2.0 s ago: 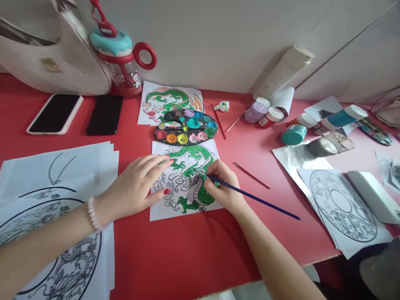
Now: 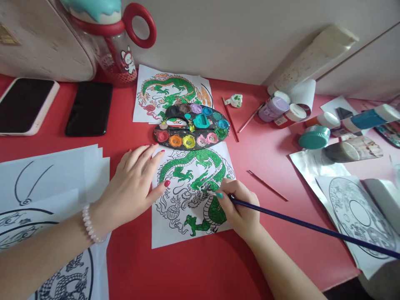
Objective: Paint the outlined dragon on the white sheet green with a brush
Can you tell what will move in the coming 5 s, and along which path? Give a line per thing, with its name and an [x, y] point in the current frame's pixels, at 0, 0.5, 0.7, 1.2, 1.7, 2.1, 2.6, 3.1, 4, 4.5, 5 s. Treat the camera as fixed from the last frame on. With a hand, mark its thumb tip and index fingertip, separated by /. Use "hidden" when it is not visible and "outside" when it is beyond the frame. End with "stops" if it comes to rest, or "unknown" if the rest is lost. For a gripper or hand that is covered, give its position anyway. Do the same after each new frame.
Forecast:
long blue paintbrush: [300, 223] [292, 212] [297, 219] [292, 227] [285, 225] [281, 227] [278, 226] [274, 224] [271, 226] [269, 223] [267, 219]
right hand: [217, 190]/[224, 200] [215, 186]/[223, 198] [215, 186]/[223, 198] [212, 189]/[220, 198] [210, 190]/[219, 200] [213, 191]/[221, 202] [213, 192]/[221, 204] [211, 194]/[219, 204] stops

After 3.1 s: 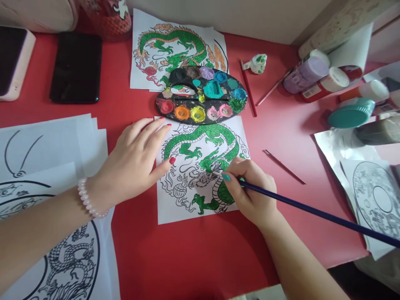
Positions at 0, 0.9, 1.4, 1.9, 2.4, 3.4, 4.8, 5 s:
long blue paintbrush: [306, 208] [302, 210] [298, 206] [295, 202] [293, 202] stops
right hand: [223, 173]/[232, 183] [221, 174]/[231, 183] [221, 175]/[231, 184] [220, 175]/[230, 183] [220, 174]/[231, 183] [227, 173]/[235, 182] [230, 179]/[239, 182] [230, 178]/[240, 183]

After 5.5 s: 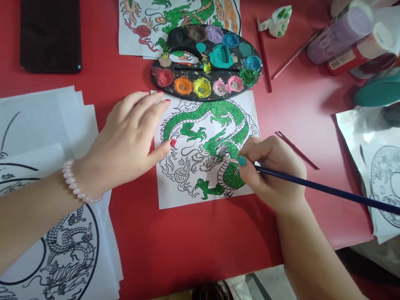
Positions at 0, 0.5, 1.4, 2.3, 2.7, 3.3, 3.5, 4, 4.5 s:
long blue paintbrush: [317, 187] [314, 190] [323, 196] [352, 186] [333, 187] [319, 181] [315, 178] [311, 183] [308, 185]
right hand: [240, 163]/[253, 168] [236, 163]/[250, 169] [236, 163]/[246, 171] [233, 164]/[235, 167] [230, 166]/[231, 169] [229, 168]/[230, 171] [229, 168]/[230, 171] [232, 168]/[230, 170] [233, 169]/[230, 170]

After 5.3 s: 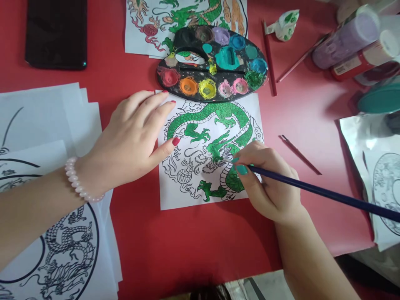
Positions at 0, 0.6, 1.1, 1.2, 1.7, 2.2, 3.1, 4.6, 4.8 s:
long blue paintbrush: [317, 190] [323, 186] [326, 194] [327, 196] [320, 193] [314, 199] [309, 206] [305, 193] [305, 192]
right hand: [238, 170]/[237, 172] [240, 170]/[237, 173] [238, 170]/[234, 172] [237, 170]/[235, 173] [235, 176]/[233, 178] [235, 176]/[233, 180] [232, 182]/[230, 184] [234, 176]/[231, 181] [234, 174]/[233, 178]

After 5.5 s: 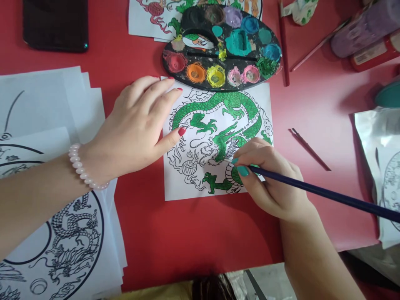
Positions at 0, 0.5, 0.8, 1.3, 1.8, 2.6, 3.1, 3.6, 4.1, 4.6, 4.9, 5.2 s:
long blue paintbrush: [319, 191] [319, 193] [315, 197] [314, 197] [315, 196] [313, 200] [309, 197] [311, 193] [308, 189] [392, 180] outside outside
right hand: [241, 170]/[240, 175] [244, 170]/[243, 172] [242, 168]/[245, 171] [242, 171]/[243, 174] [242, 169]/[243, 173] [242, 169]/[242, 169] [241, 167]/[240, 170] [242, 166]/[241, 167] [241, 164]/[240, 165] [264, 151]/[269, 149] [307, 102]/[311, 102] [299, 57]/[306, 58]

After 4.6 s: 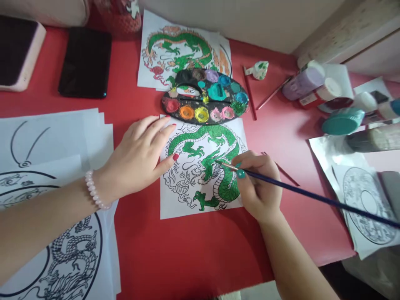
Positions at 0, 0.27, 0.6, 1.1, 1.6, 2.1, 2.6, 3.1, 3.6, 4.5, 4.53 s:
long blue paintbrush: [309, 194] [349, 155] [327, 110] [313, 110] [296, 214] [279, 206] [275, 203] [278, 205] [291, 212] [278, 210] [277, 210]
right hand: [238, 173]/[240, 172] [265, 137]/[267, 137] [258, 105]/[262, 107] [251, 109]/[256, 110] [227, 185]/[229, 189] [220, 180]/[222, 184] [219, 180]/[221, 183] [219, 179]/[220, 183] [221, 178]/[221, 185] [218, 181]/[218, 183] [218, 181]/[218, 183]

